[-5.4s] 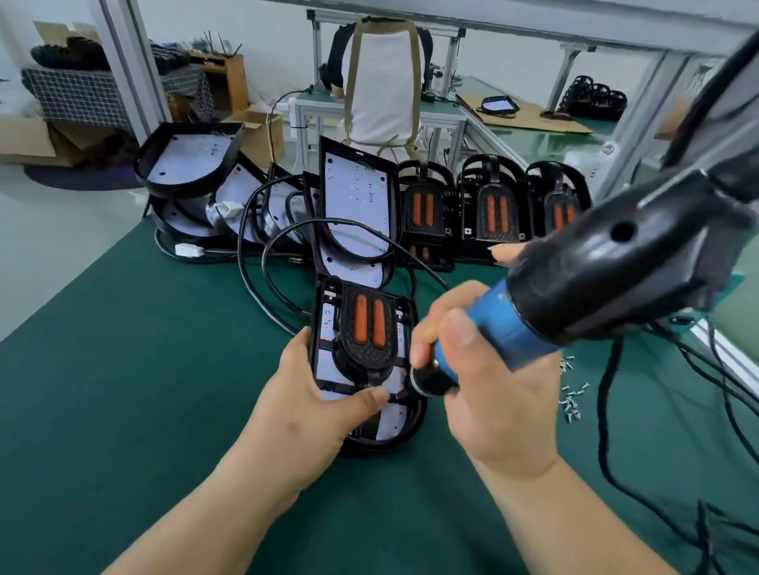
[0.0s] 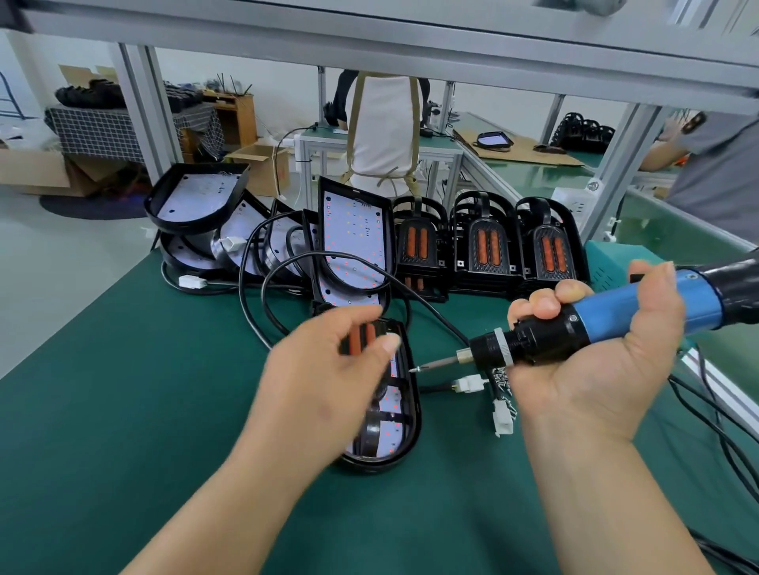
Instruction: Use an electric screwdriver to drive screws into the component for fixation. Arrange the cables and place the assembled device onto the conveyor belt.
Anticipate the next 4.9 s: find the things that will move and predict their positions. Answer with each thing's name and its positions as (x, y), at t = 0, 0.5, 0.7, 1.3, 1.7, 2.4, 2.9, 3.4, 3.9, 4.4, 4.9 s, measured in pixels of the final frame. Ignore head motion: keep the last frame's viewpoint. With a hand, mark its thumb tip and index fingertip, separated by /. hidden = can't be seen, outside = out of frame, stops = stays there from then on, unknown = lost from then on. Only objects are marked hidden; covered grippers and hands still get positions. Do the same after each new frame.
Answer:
blue and black electric screwdriver: hidden (447, 313) (378, 306) (325, 302) (261, 328) (208, 301) (231, 304) hidden (505, 330) (524, 382) (555, 372)
assembled black lamp with orange strips and cable: (382, 394) (360, 379) (360, 365) (365, 361) (354, 364) (350, 363) (350, 365) (361, 363) stops
left hand: (396, 335)/(391, 315) (356, 418)/(354, 390) (354, 404)/(349, 376) (355, 397)/(345, 377) (351, 397)/(338, 380) (348, 399)/(339, 381) (349, 397)/(340, 382) (349, 397)/(343, 386) (357, 394)/(344, 377) (344, 395)/(338, 373) (350, 370)/(337, 367)

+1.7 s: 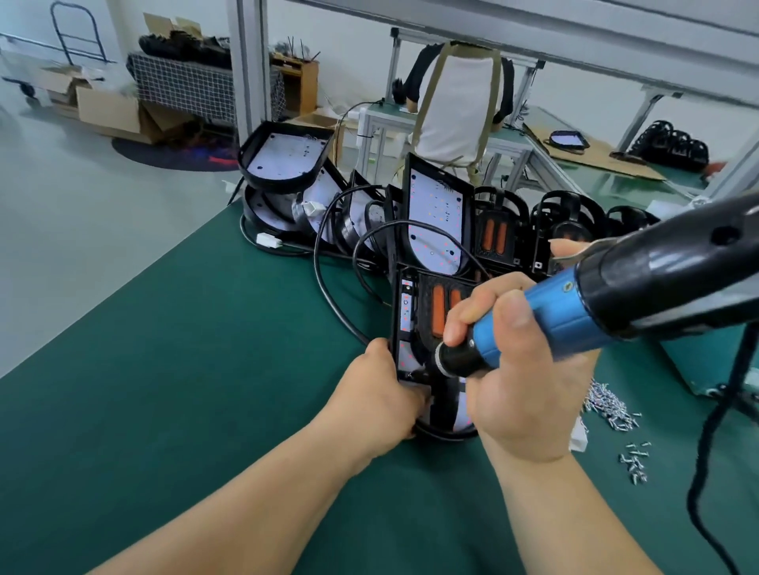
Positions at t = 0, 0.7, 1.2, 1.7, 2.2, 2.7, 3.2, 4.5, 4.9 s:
blue and black electric screwdriver: (581, 306) hidden (599, 274) hidden (707, 349) (657, 405) (755, 407) stops
assembled black lamp with orange strips and cable: (429, 350) (424, 348) (424, 350) (435, 349) (445, 352) (440, 351) (446, 352) (434, 359) (453, 367)
left hand: (422, 381)/(409, 362) (418, 382)/(410, 364) (420, 381)/(411, 365) (419, 381)/(412, 369) (429, 380)/(417, 360) (416, 378)/(413, 355) (429, 355)/(415, 349) (381, 285)/(364, 319) (405, 311)/(333, 275)
right hand: (498, 290)/(543, 244) (485, 267)/(512, 258) (491, 270)/(503, 261) (540, 242)/(585, 224) (607, 319)/(620, 321) (593, 397)/(609, 390) (499, 302)/(500, 277) (503, 344)/(507, 289) (569, 335)/(619, 265)

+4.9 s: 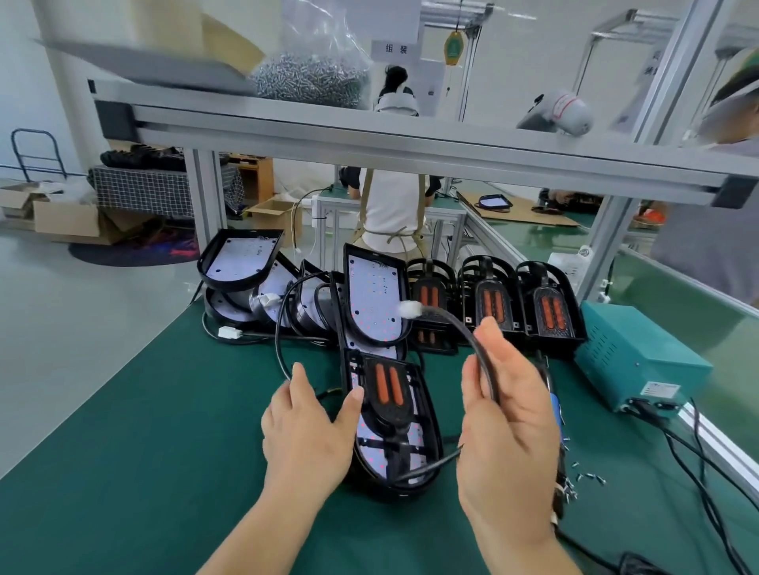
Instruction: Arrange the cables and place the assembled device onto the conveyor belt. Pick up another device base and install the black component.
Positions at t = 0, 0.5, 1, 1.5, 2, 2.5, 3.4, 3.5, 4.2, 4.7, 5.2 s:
assembled black lamp with orange strips and cable: (391, 423) (393, 421) (393, 421) (394, 420) (387, 394) (683, 452) outside outside outside outside hidden
left hand: (351, 381)/(288, 357) (395, 380)/(425, 331) (376, 351)/(373, 361) (352, 374)/(326, 362) (338, 378)/(341, 369) (592, 389)/(583, 378) outside outside outside outside (408, 327)/(398, 309)
right hand: (469, 382)/(482, 326) (467, 398)/(468, 364) (445, 379)/(451, 361) (436, 406)/(430, 395) (432, 388)/(431, 378) (741, 473)/(737, 455) outside outside unknown

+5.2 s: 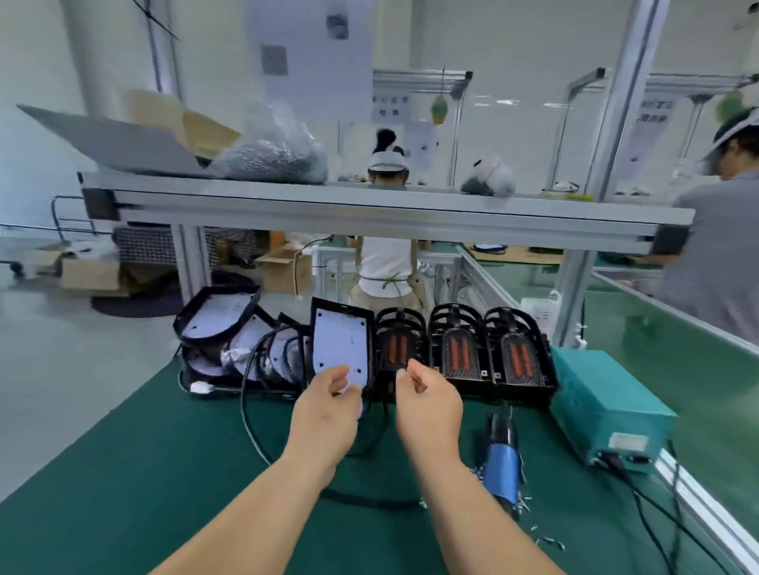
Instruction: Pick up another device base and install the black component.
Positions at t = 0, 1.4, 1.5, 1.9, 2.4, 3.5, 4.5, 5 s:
black lamp base with white LED board and cable: (340, 344) (333, 371) (330, 407) (299, 511) (303, 524) (257, 548) stops
black frame insert with orange strips: (400, 343) (400, 343) (400, 343) (400, 343) (400, 343) (400, 343) (395, 318) (341, 346)
left hand: (353, 381)/(348, 362) (211, 332)/(208, 337) (215, 343)/(214, 353) (190, 347)/(202, 352) (154, 357)/(166, 358) (280, 438)/(289, 407) (255, 423)/(268, 398) (318, 395)/(320, 365)
right hand: (402, 370)/(408, 359) (389, 351)/(379, 347) (384, 373)/(369, 372) (366, 446)/(342, 459) (378, 466)/(375, 486) (403, 373)/(424, 390) (372, 344)/(407, 339) (316, 365)/(327, 386)

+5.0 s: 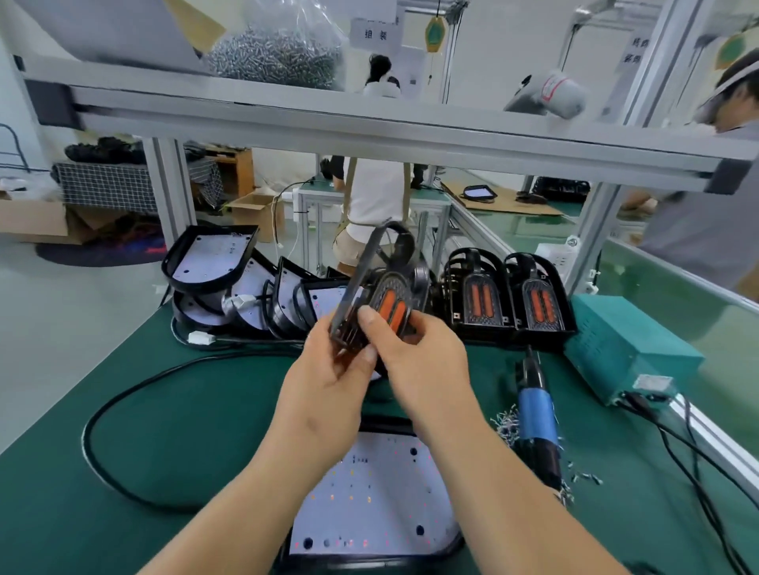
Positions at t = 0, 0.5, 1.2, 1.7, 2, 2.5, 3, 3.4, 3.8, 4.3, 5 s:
black lamp base with white LED board and cable: (370, 496) (370, 496) (370, 496) (370, 496) (370, 496) (365, 476) (340, 448) (342, 448) (351, 448) (355, 458) (374, 426)
black frame insert with orange strips: (383, 290) (398, 378) (369, 458) (363, 475) (360, 480) (354, 472) (327, 448) (328, 447) (336, 447) (352, 438) (374, 405)
left hand: (364, 345)/(370, 311) (333, 373)/(345, 344) (317, 406)/(319, 386) (302, 425)/(305, 395) (303, 429)/(294, 386) (326, 439)/(324, 414) (295, 421)/(302, 395) (302, 429)/(305, 390) (318, 434)/(309, 382) (351, 418)/(372, 379) (380, 385)/(361, 391)
right hand: (361, 311)/(370, 335) (364, 442)/(345, 424) (353, 498)/(364, 411) (352, 534)/(358, 435) (352, 525)/(360, 432) (398, 446)/(421, 382) (403, 448)/(392, 448) (404, 449)/(398, 440) (400, 460)/(397, 431) (384, 394)/(373, 408) (407, 373)/(394, 394)

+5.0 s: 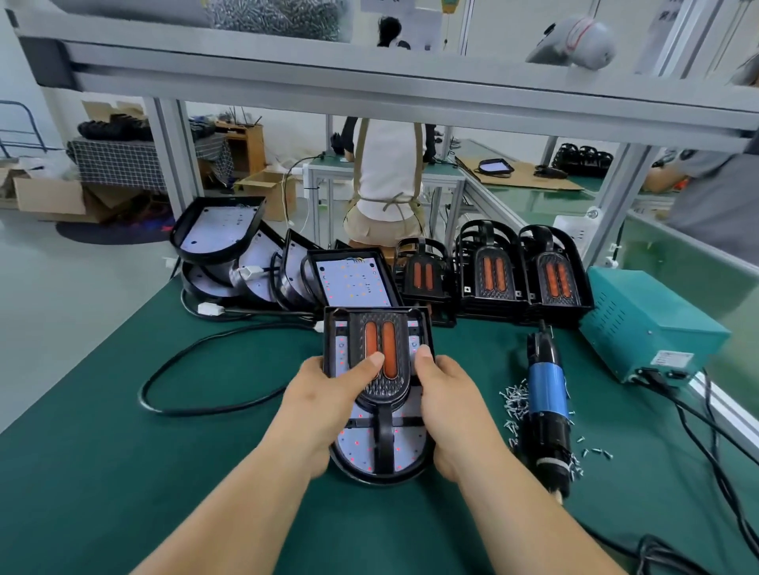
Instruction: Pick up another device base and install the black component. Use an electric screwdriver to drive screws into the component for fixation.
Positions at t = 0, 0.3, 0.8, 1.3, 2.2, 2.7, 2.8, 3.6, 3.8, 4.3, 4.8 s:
blue and black electric screwdriver: (548, 405) (548, 405) (548, 405) (547, 408) (614, 387) (607, 384) (600, 385) (623, 383) (657, 383) outside outside
black lamp base with white LED board and cable: (379, 395) (383, 394) (394, 401) (403, 399) (450, 384) stops
black frame insert with orange strips: (379, 373) (383, 373) (394, 380) (397, 381) (410, 374) stops
pile of small silver screws: (516, 403) (516, 403) (516, 403) (516, 403) (538, 417) (550, 425) (542, 420) (558, 396) (546, 403) (555, 406) (531, 398)
left hand: (386, 354)/(367, 360) (383, 361)/(384, 360) (395, 364)/(382, 369) (399, 367)/(346, 335) (589, 384)/(572, 399) (568, 364)/(584, 386) (566, 371)/(574, 389) (563, 376)/(571, 380) unknown
right hand: (414, 343)/(400, 364) (381, 360)/(393, 359) (435, 335)/(471, 319) (518, 375)/(555, 388) (608, 333)/(590, 347) (598, 330)/(576, 334) (588, 329)/(569, 335) (621, 332)/(592, 333) (666, 331)/(624, 329) outside/(708, 281) outside/(748, 298)

